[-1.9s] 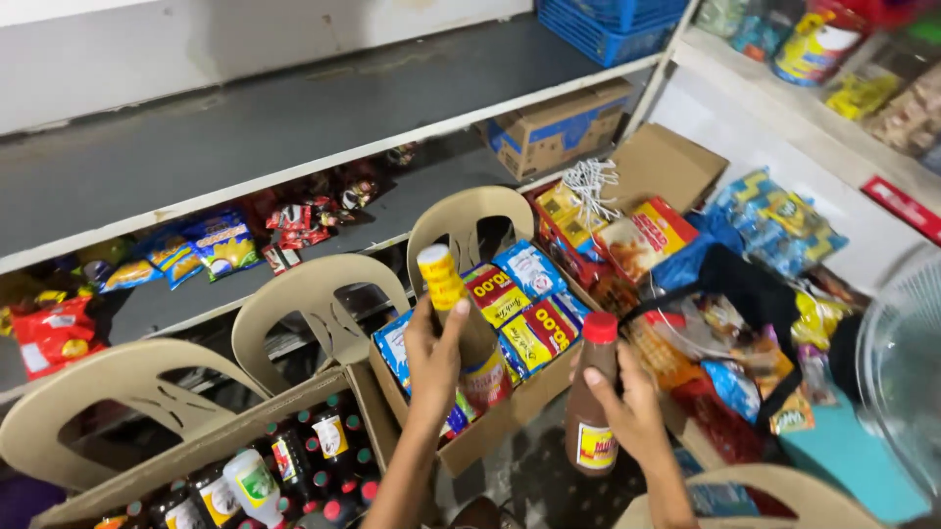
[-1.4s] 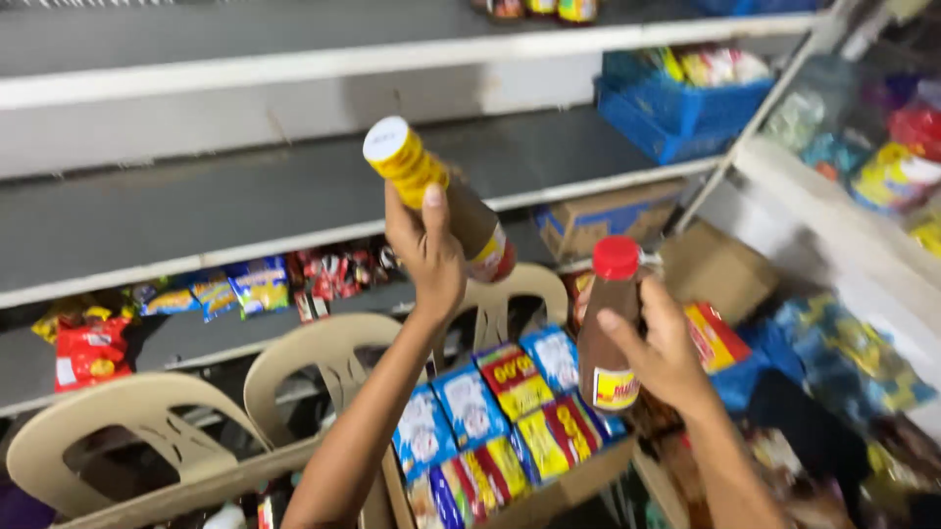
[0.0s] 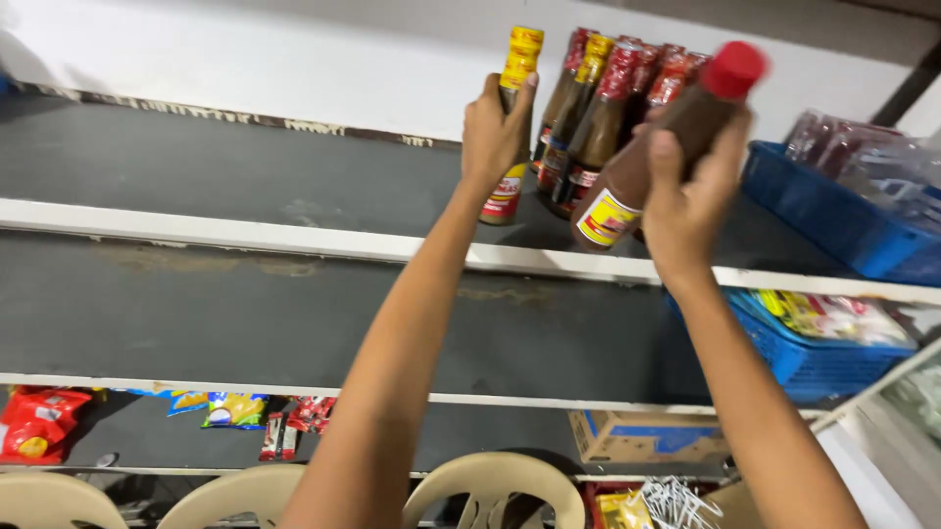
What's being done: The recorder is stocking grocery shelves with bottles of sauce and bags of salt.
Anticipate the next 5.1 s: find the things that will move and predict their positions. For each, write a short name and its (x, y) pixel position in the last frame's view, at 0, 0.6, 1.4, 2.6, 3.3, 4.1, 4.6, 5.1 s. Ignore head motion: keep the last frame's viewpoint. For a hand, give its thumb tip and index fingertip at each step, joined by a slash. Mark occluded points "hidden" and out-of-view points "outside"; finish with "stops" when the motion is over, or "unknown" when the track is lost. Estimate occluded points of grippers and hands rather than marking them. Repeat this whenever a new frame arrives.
yellow-capped Mang Tomas sauce bottle: (510, 132) (516, 114) (517, 93) (523, 76) (523, 76) (523, 76) hidden hidden
red-capped brown sauce bottle with yellow label: (662, 151) (606, 142) (597, 125) (545, 108) (536, 107) (540, 95) hidden hidden
left hand: (535, 76)/(511, 92) (520, 180)/(490, 152) (507, 141)/(492, 119) (545, 186)/(534, 163) (520, 168)/(496, 141) (518, 223)/(497, 196) (344, 517)/(352, 496) outside
right hand: (661, 135)/(709, 100) (582, 158)/(625, 125) (560, 187)/(632, 131) (550, 190)/(551, 189) (550, 187)/(555, 207) (551, 190)/(557, 202) (462, 422)/(458, 400) outside

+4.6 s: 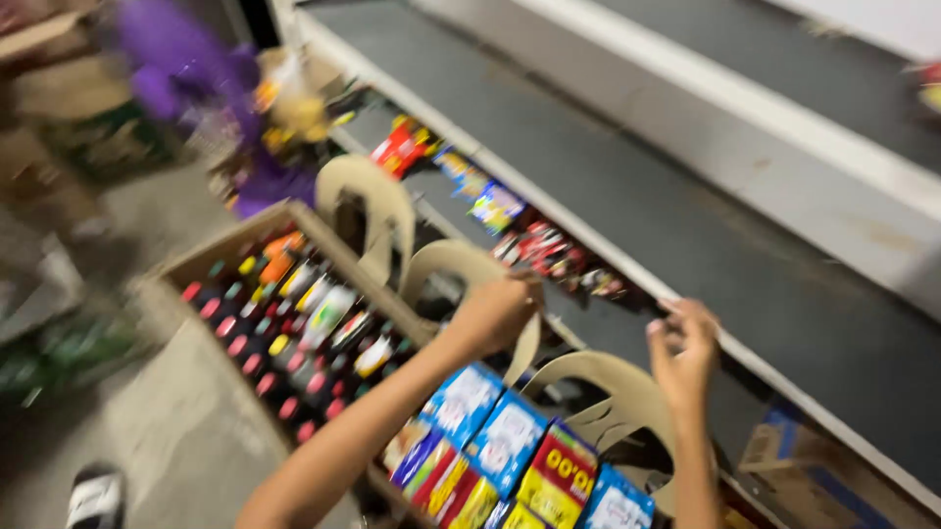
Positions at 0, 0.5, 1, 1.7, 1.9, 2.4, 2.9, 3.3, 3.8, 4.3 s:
left hand: (530, 308)/(542, 302) (308, 393)/(307, 391) (151, 392)/(165, 416) (83, 341)/(115, 354) (65, 291)/(112, 298) (72, 167)/(104, 182) (139, 58)/(153, 74) outside outside outside
right hand: (656, 324)/(668, 305) (452, 397)/(448, 419) (349, 364)/(345, 382) (305, 297)/(301, 316) (310, 270)/(306, 292) (254, 175)/(249, 198) (251, 111)/(245, 137) outside outside outside

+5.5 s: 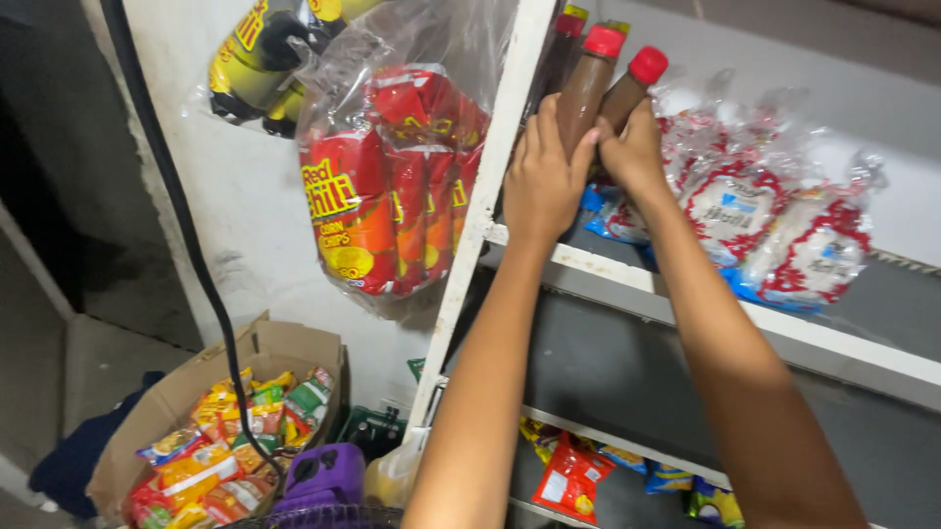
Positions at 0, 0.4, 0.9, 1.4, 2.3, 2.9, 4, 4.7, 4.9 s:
red-capped brown sauce bottle with yellow label: (576, 115) (577, 114) (632, 174) outside outside outside outside outside outside
red-capped brown sauce bottle with yellow label: (616, 115) (628, 156) (785, 200) outside outside outside outside outside outside
left hand: (597, 131)/(555, 92) (586, 163)/(545, 94) (664, 251)/(605, 139) outside outside outside outside outside outside
right hand: (596, 116)/(611, 91) (608, 160)/(626, 156) (774, 206)/(820, 163) outside outside outside outside outside unknown

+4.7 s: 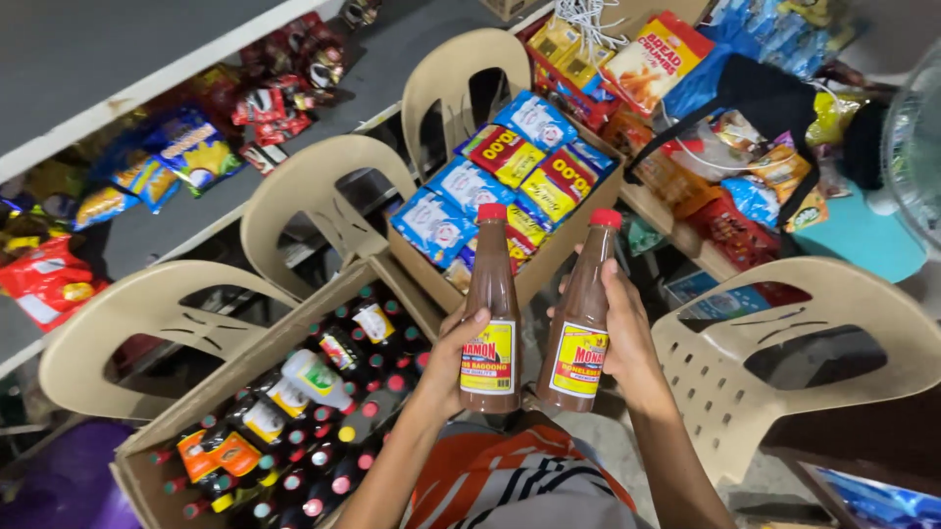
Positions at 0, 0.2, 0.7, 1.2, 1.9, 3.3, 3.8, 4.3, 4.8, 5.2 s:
red-capped brown sauce bottle with yellow label: (490, 314) (557, 291) (603, 261) (569, 170) (560, 55) outside outside outside outside outside
red-capped brown sauce bottle with yellow label: (582, 316) (638, 297) (673, 267) (634, 175) outside outside outside outside outside outside
left hand: (485, 313)/(499, 299) (546, 288)/(566, 291) (592, 259)/(608, 269) (564, 174)/(556, 159) (536, 46)/(563, 64) outside outside outside outside outside
right hand: (613, 266)/(580, 251) (672, 242)/(628, 234) (690, 215)/(643, 219) (627, 147)/(613, 150) outside outside outside outside outside outside

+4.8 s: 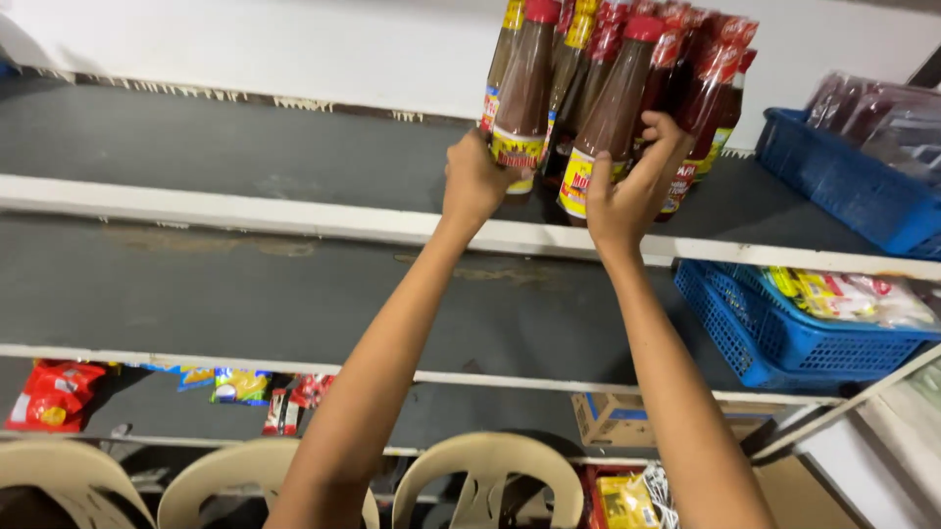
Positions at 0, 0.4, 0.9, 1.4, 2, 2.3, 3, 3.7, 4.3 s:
red-capped brown sauce bottle with yellow label: (607, 125) (607, 134) (604, 133) (579, 132) (577, 128) (575, 125) (583, 113) hidden hidden
left hand: (529, 168)/(496, 136) (527, 171)/(499, 148) (526, 150)/(501, 97) (521, 170)/(497, 130) (549, 175)/(541, 138) (541, 168)/(529, 146) (536, 228)/(518, 195) (427, 504)/(413, 467) outside
right hand: (605, 157)/(645, 117) (590, 156)/(643, 116) (597, 176)/(649, 125) (570, 179)/(614, 111) (566, 175)/(601, 112) (585, 175)/(614, 112) (633, 160)/(636, 124) (475, 413)/(471, 382) outside

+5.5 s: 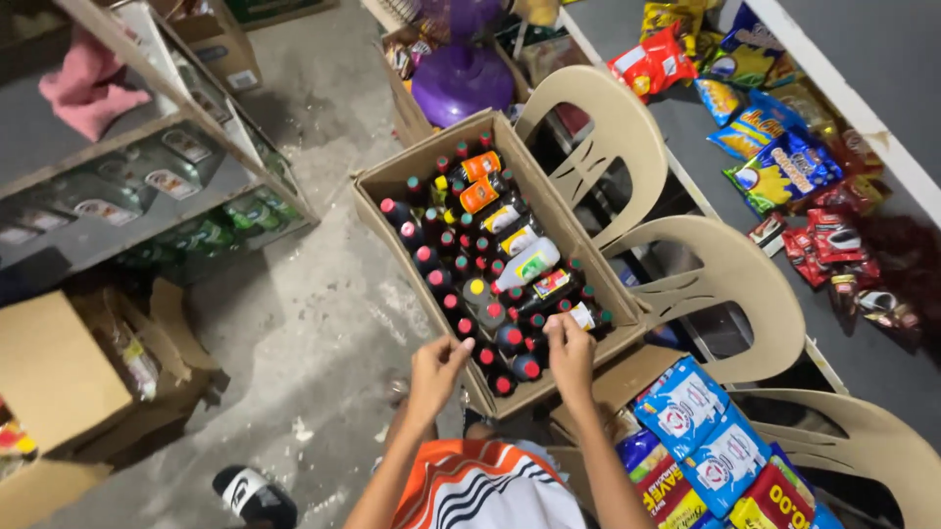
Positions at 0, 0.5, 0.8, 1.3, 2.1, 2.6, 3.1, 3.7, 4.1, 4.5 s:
left hand: (468, 343)/(461, 362) (400, 295)/(409, 298) (387, 253)/(392, 258) (422, 199)/(426, 202) outside outside outside outside outside outside
right hand: (554, 319)/(550, 328) (482, 291)/(476, 293) (475, 269)/(466, 268) (467, 216)/(463, 214) outside outside outside outside outside outside

